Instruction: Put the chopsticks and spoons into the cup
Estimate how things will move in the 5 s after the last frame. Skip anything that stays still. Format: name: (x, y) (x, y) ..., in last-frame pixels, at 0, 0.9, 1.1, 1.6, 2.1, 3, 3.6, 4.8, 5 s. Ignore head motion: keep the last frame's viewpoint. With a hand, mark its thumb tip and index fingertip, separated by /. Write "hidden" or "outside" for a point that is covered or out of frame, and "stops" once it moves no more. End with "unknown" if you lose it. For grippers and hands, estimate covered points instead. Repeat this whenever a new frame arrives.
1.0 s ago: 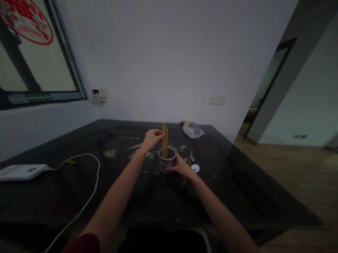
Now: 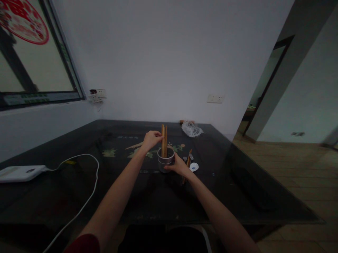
left hand: (163, 137)/(163, 138) (163, 134)/(162, 133) (158, 130)/(157, 127) (155, 151)/(156, 150) (157, 153)/(159, 153) (184, 173)/(185, 173) (184, 179)/(186, 178) (185, 184)/(190, 177) (185, 184)/(190, 176)
right hand: (165, 168)/(168, 150) (164, 168)/(168, 150) (165, 169)/(169, 150) (166, 170)/(168, 152) (166, 169)/(168, 154) (192, 158)/(192, 158) (189, 164)/(193, 160) (193, 161)/(195, 156) (193, 161)/(195, 157)

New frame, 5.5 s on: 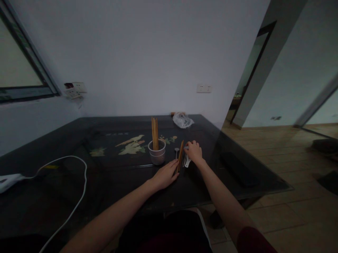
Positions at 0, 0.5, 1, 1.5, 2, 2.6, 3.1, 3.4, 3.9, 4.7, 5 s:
brown wooden chopsticks: (181, 155) (180, 156) (180, 157) (180, 156) (181, 151) (181, 150) (189, 138) (179, 137) (172, 144) (170, 150) (170, 150)
left hand: (178, 174)/(180, 162) (178, 173)/(180, 162) (178, 174)/(180, 162) (177, 174)/(179, 163) (178, 174)/(180, 163) (177, 175)/(180, 166) (180, 176)/(181, 165) (174, 163)/(176, 161) (171, 157)/(171, 150) (171, 156)/(172, 154) (172, 156)/(172, 155)
right hand: (185, 148)/(187, 146) (180, 143)/(184, 141) (179, 143)/(183, 141) (180, 141)/(182, 141) (181, 135)/(182, 136) (183, 131)/(182, 135) (196, 121)/(195, 125) (179, 127)/(180, 129) (171, 134)/(173, 137) (168, 140)/(170, 142) (169, 142)/(169, 141)

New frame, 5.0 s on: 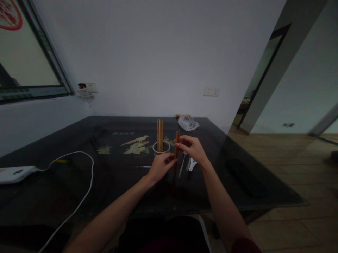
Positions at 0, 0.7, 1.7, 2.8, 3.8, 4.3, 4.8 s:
brown wooden chopsticks: (176, 153) (177, 154) (178, 151) (170, 128) (166, 136) stops
left hand: (176, 159)/(177, 158) (177, 160)/(177, 159) (165, 159)/(154, 141) (165, 160)/(160, 148) stops
right hand: (175, 145)/(174, 143) (175, 149)/(176, 148) (177, 145)/(179, 145) (167, 120)/(170, 122) (163, 133)/(166, 134) (161, 135)/(165, 134) (162, 134)/(164, 133)

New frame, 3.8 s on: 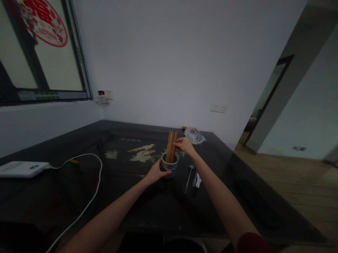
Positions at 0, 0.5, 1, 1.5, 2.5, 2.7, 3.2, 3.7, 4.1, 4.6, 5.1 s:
right hand: (172, 144)/(175, 145) (169, 146)/(173, 146) (170, 145)/(172, 145) (172, 144)/(173, 144) (177, 156)/(175, 150) (175, 156)/(173, 149) (178, 158)/(173, 149) (177, 154)/(176, 147) (169, 146)/(169, 146) stops

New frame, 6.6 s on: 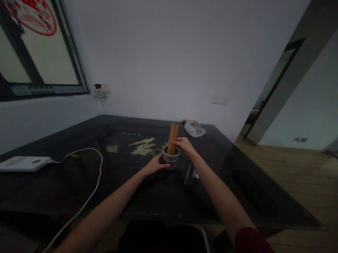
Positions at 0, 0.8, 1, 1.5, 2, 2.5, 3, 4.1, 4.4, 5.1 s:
long metal spoon: (188, 171) (188, 171) (188, 171) (188, 171) (188, 171) (188, 170) (188, 169) (157, 132) (158, 136) (167, 144)
left hand: (170, 167)/(170, 154) (169, 167)/(170, 153) (169, 166)/(169, 152) (169, 163)/(167, 148) (158, 145)/(155, 138) (200, 165)/(199, 164) (192, 163)/(194, 165) (155, 128)/(153, 130) (157, 131)/(155, 133) (169, 142)/(167, 144)
right hand: (170, 142)/(171, 143) (174, 142)/(173, 141) (188, 147)/(187, 144) (199, 152)/(197, 153) (200, 152)/(199, 153) (206, 150)/(202, 154) (205, 150)/(202, 155) (176, 154)/(178, 145) (171, 162)/(175, 146) (168, 166)/(172, 153)

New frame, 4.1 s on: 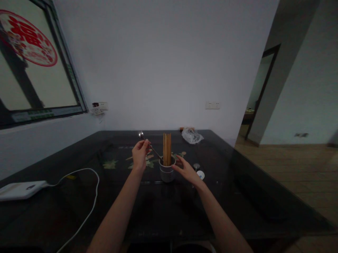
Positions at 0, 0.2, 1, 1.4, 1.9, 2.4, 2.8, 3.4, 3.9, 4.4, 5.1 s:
long metal spoon: (151, 145) (152, 149) (163, 156) stops
left hand: (148, 142)/(148, 144) (151, 144)/(150, 146) (164, 154)/(163, 156) (164, 155)/(162, 158) (163, 155)/(161, 159) (160, 152)/(157, 154) (156, 149)/(156, 155) (157, 149)/(156, 157) (183, 198)/(179, 202) (180, 193)/(175, 195) (179, 191)/(175, 195)
right hand: (172, 166)/(174, 156) (168, 174)/(171, 157) (166, 179)/(169, 165) (166, 179)/(169, 166) (166, 179)/(170, 165) (166, 180)/(169, 166) (167, 181)/(170, 162) (178, 176)/(176, 165) (196, 162)/(196, 165) (197, 167)/(200, 171) (194, 169)/(196, 170)

